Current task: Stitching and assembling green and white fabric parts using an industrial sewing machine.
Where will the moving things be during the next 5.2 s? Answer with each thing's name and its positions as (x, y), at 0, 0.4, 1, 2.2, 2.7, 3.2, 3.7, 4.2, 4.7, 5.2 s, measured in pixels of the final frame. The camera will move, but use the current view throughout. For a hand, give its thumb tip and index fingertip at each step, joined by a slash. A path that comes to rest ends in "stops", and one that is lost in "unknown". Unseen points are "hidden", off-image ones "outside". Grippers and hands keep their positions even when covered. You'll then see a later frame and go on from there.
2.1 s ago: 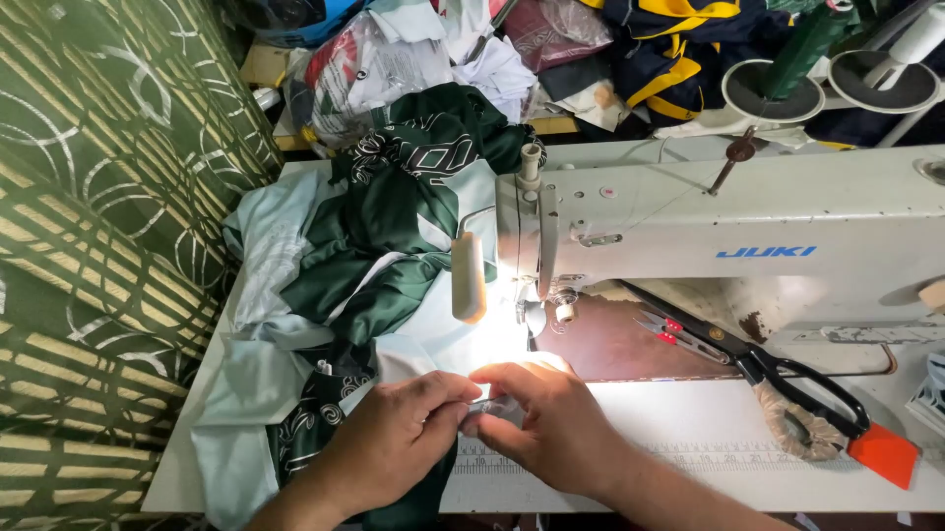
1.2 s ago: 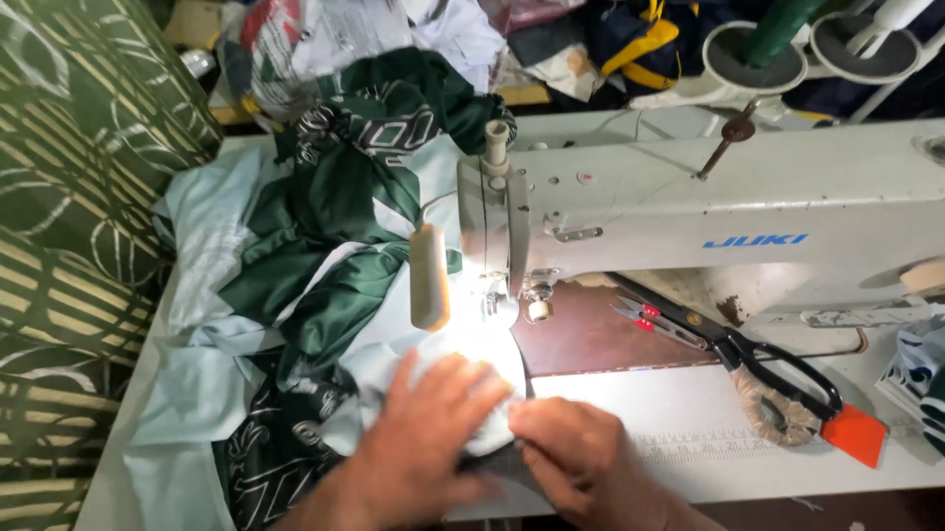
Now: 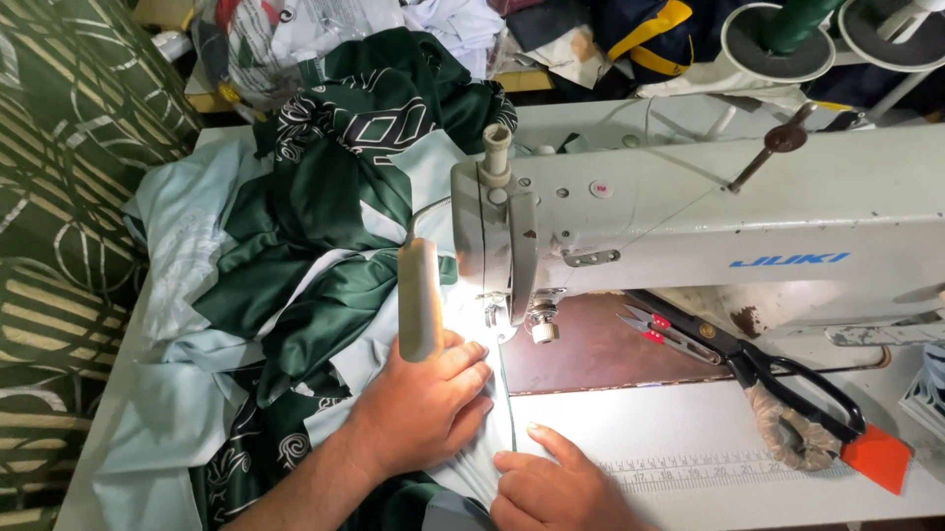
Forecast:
green and white printed jersey: (332, 361) (328, 360) (332, 347) (333, 332) (333, 332) (339, 380) (336, 367) (329, 362) (333, 357) (335, 347)
left hand: (486, 400)/(482, 376) (482, 386)/(484, 365) (474, 380)/(483, 358) (478, 341)/(467, 342) (468, 327)/(462, 322) (462, 465)/(452, 483) (466, 397)/(470, 396) (466, 380)/(470, 384) (460, 369)/(469, 377) (481, 358)/(487, 350)
right hand: (508, 488)/(517, 516) (507, 471)/(505, 492) (495, 446)/(496, 465) (512, 409)/(492, 410) (501, 368)/(496, 376) (514, 427)/(499, 416) (518, 462)/(493, 443) (489, 458)/(489, 437) (489, 450)/(490, 429) (483, 437)/(487, 400)

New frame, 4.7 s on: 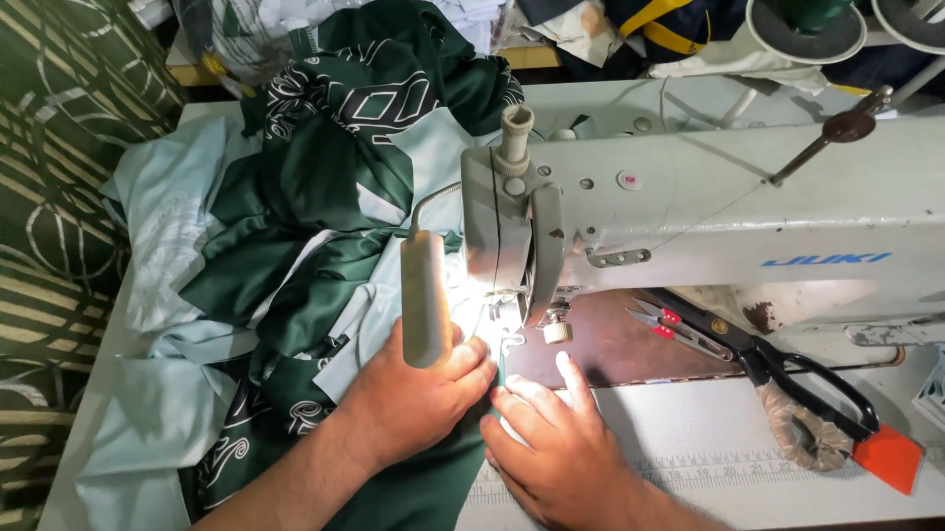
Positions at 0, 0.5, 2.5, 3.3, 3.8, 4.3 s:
green and white printed jersey: (328, 354) (330, 343) (334, 362) (315, 407) (335, 417) (334, 419)
left hand: (463, 368)/(472, 376) (484, 356)/(491, 348) (392, 435)/(388, 453) (403, 528)/(420, 522) outside outside
right hand: (492, 451)/(493, 429) (485, 437)/(490, 399) (924, 391)/(909, 373) outside outside/(496, 513) outside/(495, 506)

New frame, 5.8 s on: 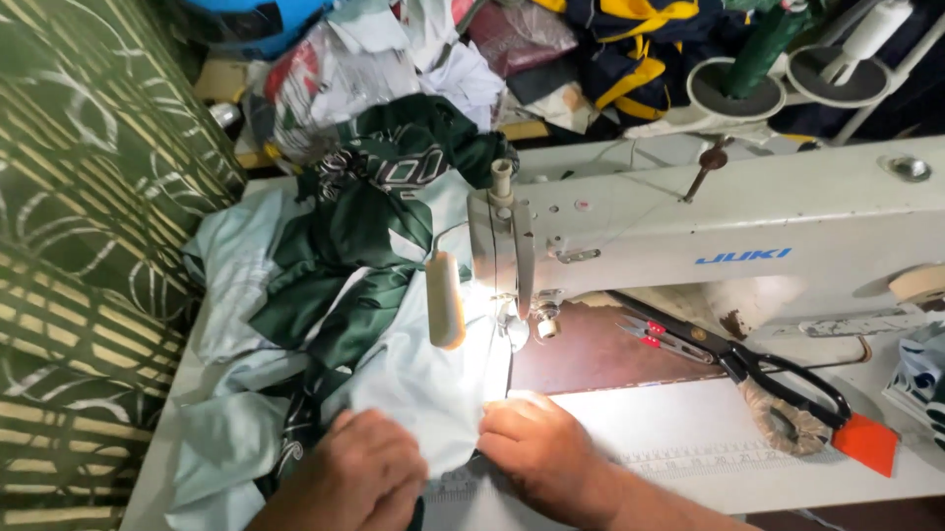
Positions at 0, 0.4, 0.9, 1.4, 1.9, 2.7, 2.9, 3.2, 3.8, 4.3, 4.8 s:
left hand: (405, 470)/(400, 488) (480, 402)/(479, 406) (487, 387)/(481, 392) (486, 391)/(479, 398) (485, 389)/(478, 393) (443, 397)/(445, 403) (443, 412)/(445, 417) (448, 408)/(454, 408) (418, 406)/(421, 419) (480, 396)/(499, 381) (498, 385)/(502, 375)
right hand: (488, 437)/(496, 451) (512, 455)/(499, 447) (515, 445)/(506, 447) (521, 427)/(510, 435) (522, 414)/(510, 421) (505, 389)/(494, 350) (457, 410)/(454, 403) (469, 402)/(467, 402) (500, 479)/(503, 482) (529, 483)/(518, 485) (514, 465)/(509, 467)

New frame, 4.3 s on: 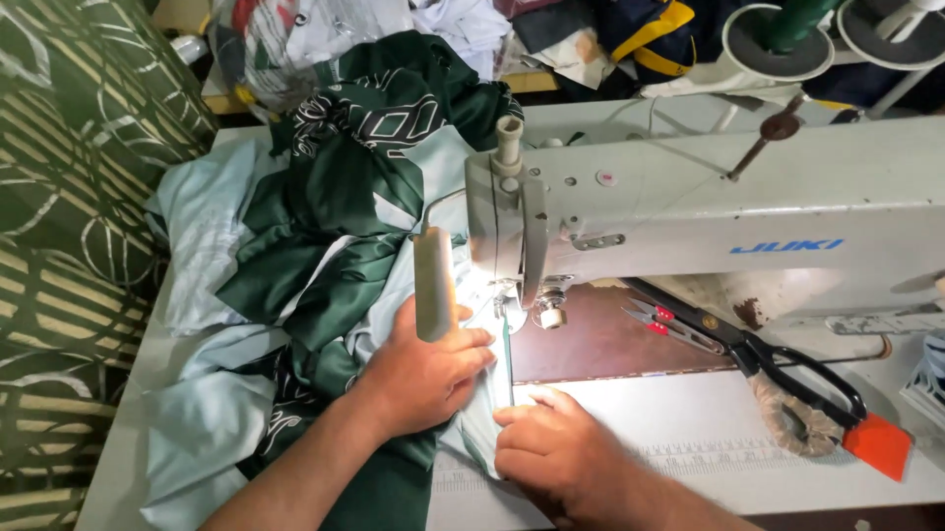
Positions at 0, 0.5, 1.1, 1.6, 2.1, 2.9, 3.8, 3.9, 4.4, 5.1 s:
green and white printed jersey: (347, 347) (345, 338) (346, 327) (345, 320) (347, 310) (349, 304) (349, 309) (349, 304) stops
left hand: (471, 375)/(492, 359) (491, 365)/(495, 353) (497, 345)/(497, 330) (489, 346)/(472, 354) (488, 336)/(484, 337) (492, 344)/(503, 334) (481, 350)/(501, 334) (485, 359)/(490, 348) (487, 356)/(499, 345) (489, 345)/(496, 337)
right hand: (521, 474)/(509, 474) (505, 452)/(500, 453) (510, 421)/(515, 425) (513, 403)/(521, 415) (513, 374)/(516, 393) (507, 367)/(489, 359) (518, 380)/(502, 358) (519, 380)/(510, 359) (523, 376)/(521, 368) (518, 378)/(511, 354)

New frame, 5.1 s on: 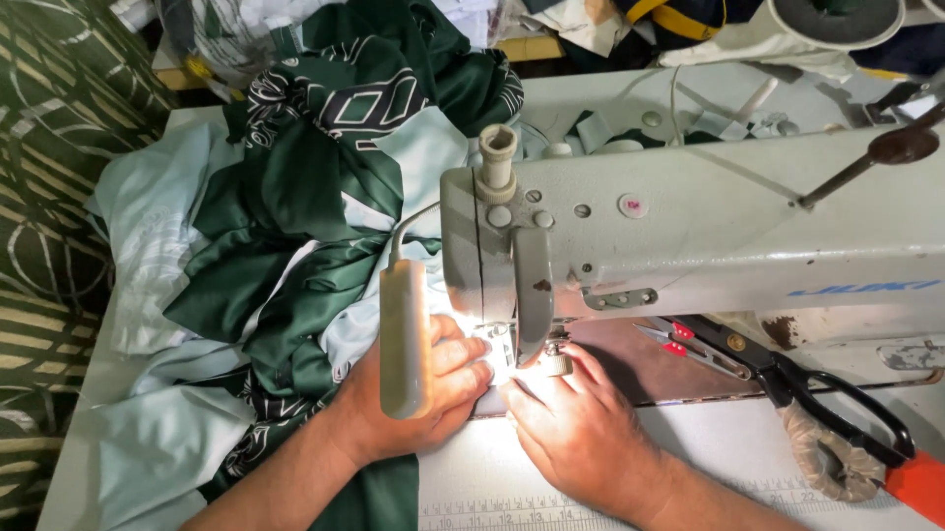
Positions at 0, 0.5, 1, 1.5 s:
left hand: (479, 380)/(487, 366) (484, 372)/(485, 364) (471, 340)/(455, 355) (453, 325)/(454, 346)
right hand: (513, 412)/(505, 384) (511, 416)/(499, 384) (478, 425)/(503, 389) (538, 452)/(558, 384)

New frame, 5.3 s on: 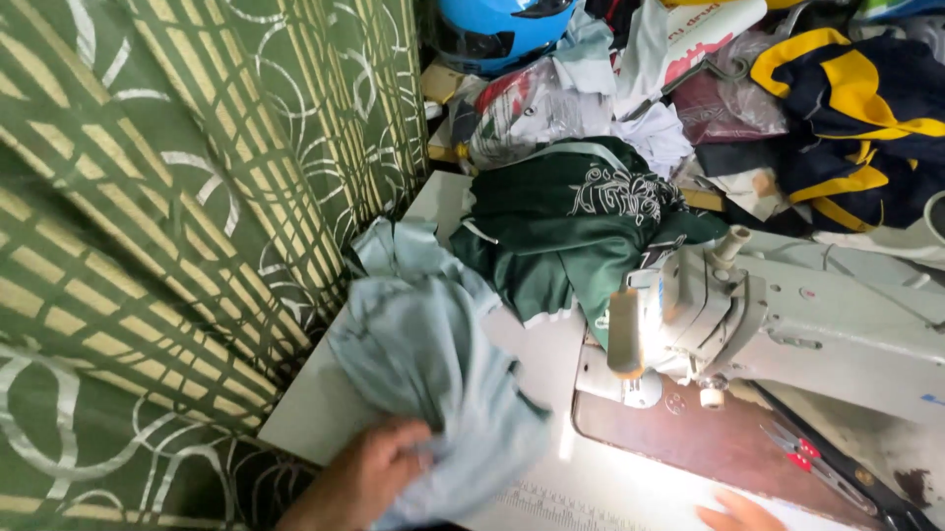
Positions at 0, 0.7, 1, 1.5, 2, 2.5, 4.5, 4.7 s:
green jersey with pale lining and lattice stripes: (440, 391) (472, 422) (442, 413) (454, 408) (442, 406) (438, 414) (506, 436) (502, 428)
small pale blue fabric piece: hidden hidden hidden (833, 509) outside stops
left hand: (428, 456)/(430, 435) (401, 357)/(413, 356) (348, 369)/(339, 340) (430, 403)/(423, 374) (391, 320)/(396, 320) (359, 306)/(351, 282) (558, 267)/(565, 261) (498, 377)/(492, 385)

